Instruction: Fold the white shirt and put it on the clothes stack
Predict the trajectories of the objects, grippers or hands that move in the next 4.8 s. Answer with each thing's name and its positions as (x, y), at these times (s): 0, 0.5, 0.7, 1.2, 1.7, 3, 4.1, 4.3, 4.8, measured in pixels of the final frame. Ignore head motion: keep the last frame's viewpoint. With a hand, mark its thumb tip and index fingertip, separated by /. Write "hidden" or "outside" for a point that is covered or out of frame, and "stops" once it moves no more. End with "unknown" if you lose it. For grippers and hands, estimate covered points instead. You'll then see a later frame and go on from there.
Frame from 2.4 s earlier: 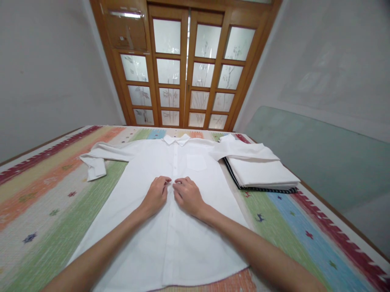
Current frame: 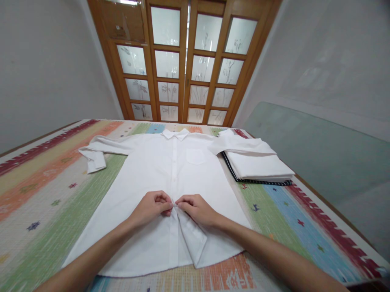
left hand: (176, 205)/(172, 206) (174, 203)/(171, 211) (174, 206)/(170, 210) (171, 207)/(170, 210) (168, 206)/(168, 211) (159, 209)/(166, 191) (113, 192)/(110, 189) (124, 185)/(122, 179) (175, 165)/(175, 160)
right hand: (179, 206)/(174, 211) (182, 207)/(172, 211) (182, 209)/(172, 209) (175, 207)/(175, 210) (177, 208)/(177, 211) (213, 266)/(203, 234) (261, 252)/(251, 254) (246, 197)/(246, 198) (253, 152)/(259, 150)

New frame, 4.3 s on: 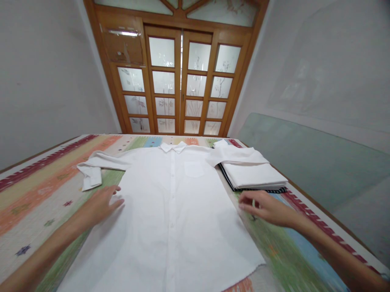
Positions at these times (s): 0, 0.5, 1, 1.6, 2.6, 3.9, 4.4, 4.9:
white button-up shirt: (172, 206) (172, 206) (173, 202) (171, 198) (175, 205) stops
left hand: (122, 200)/(120, 194) (173, 177)/(172, 172) (178, 181)/(177, 173) (174, 178)/(175, 174) (155, 166)/(152, 165) unknown
right hand: (243, 207)/(242, 208) (247, 161)/(252, 159) (250, 156)/(255, 151) (246, 135)/(253, 117) (198, 174)/(192, 166) (201, 153)/(201, 149) (197, 157)/(202, 151) (193, 155)/(194, 147)

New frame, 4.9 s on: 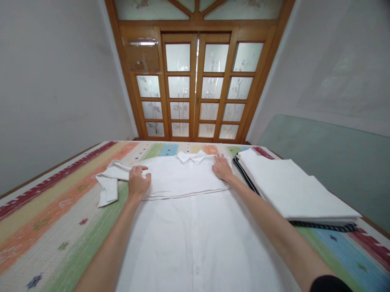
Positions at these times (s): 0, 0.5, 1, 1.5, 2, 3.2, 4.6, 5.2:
left hand: (148, 175)/(148, 171) (171, 186)/(175, 184) (172, 186)/(175, 185) (172, 186)/(175, 185) (172, 186)/(175, 185) (172, 186)/(175, 185) (174, 185)/(175, 182) (172, 185)/(173, 186)
right hand: (214, 166)/(215, 157) (211, 163)/(211, 160) (207, 163)/(208, 164) (205, 161)/(209, 160) (205, 160)/(206, 159) (205, 162)/(212, 159) (212, 180)/(215, 172) (224, 199)/(227, 191)

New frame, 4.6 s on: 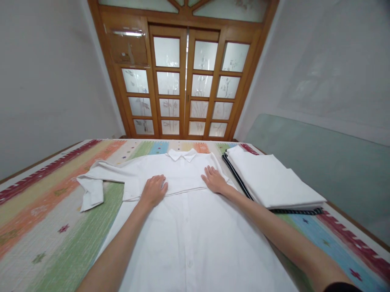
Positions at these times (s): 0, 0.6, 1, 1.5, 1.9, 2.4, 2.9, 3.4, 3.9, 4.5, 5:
left hand: (165, 184)/(166, 180) (163, 184)/(164, 184) (164, 183)/(164, 185) (174, 193)/(171, 182) (175, 193)/(173, 183) (169, 186)/(167, 178) (169, 183)/(165, 175) (165, 179)/(161, 171) (165, 179)/(161, 171) (164, 179)/(160, 171) (147, 177)/(143, 181)
right hand: (202, 177)/(206, 169) (215, 194)/(216, 187) (213, 182)/(214, 183) (212, 181)/(213, 178) (220, 179)/(222, 184) (206, 176)/(213, 169) (209, 181)/(221, 176) (208, 167)/(216, 163) (208, 163)/(216, 159) (199, 171)/(207, 165) unknown

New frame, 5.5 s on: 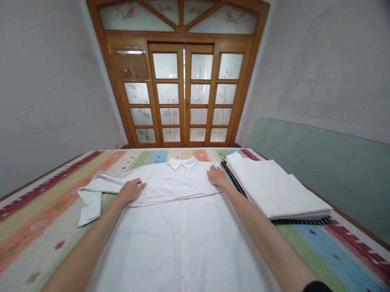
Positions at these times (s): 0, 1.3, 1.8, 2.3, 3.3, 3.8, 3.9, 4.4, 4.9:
left hand: (145, 184)/(142, 188) (99, 191)/(84, 192) (84, 184)/(67, 184) (100, 174)/(105, 175) (170, 182)/(171, 169) (170, 193)/(181, 192) (169, 194)/(179, 194) (173, 194)/(177, 196) (177, 188)/(178, 182)
right hand: (209, 172)/(211, 168) (191, 182)/(196, 174) (192, 181)/(196, 173) (192, 181)/(196, 173) (193, 179)/(194, 176) (180, 183)/(179, 170) (175, 185)/(174, 171) (176, 186)/(173, 166) (191, 167)/(185, 160)

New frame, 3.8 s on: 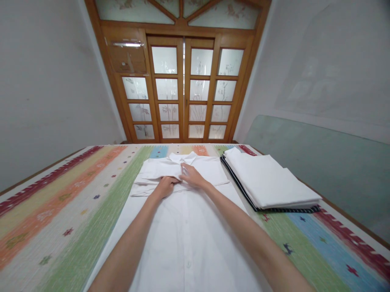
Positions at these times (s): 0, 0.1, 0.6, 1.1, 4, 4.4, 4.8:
white button-up shirt: (186, 221) (186, 221) (187, 222) (187, 223) (184, 214) stops
left hand: (171, 185)/(182, 185) (170, 186)/(179, 187) (174, 186)/(178, 188) (178, 181)/(179, 175) (150, 167)/(149, 166) (153, 165)/(152, 162) (145, 158)/(147, 160)
right hand: (180, 176)/(180, 164) (176, 178)/(175, 165) (177, 179)/(174, 160) (192, 161)/(186, 154) (196, 176)/(195, 174) stops

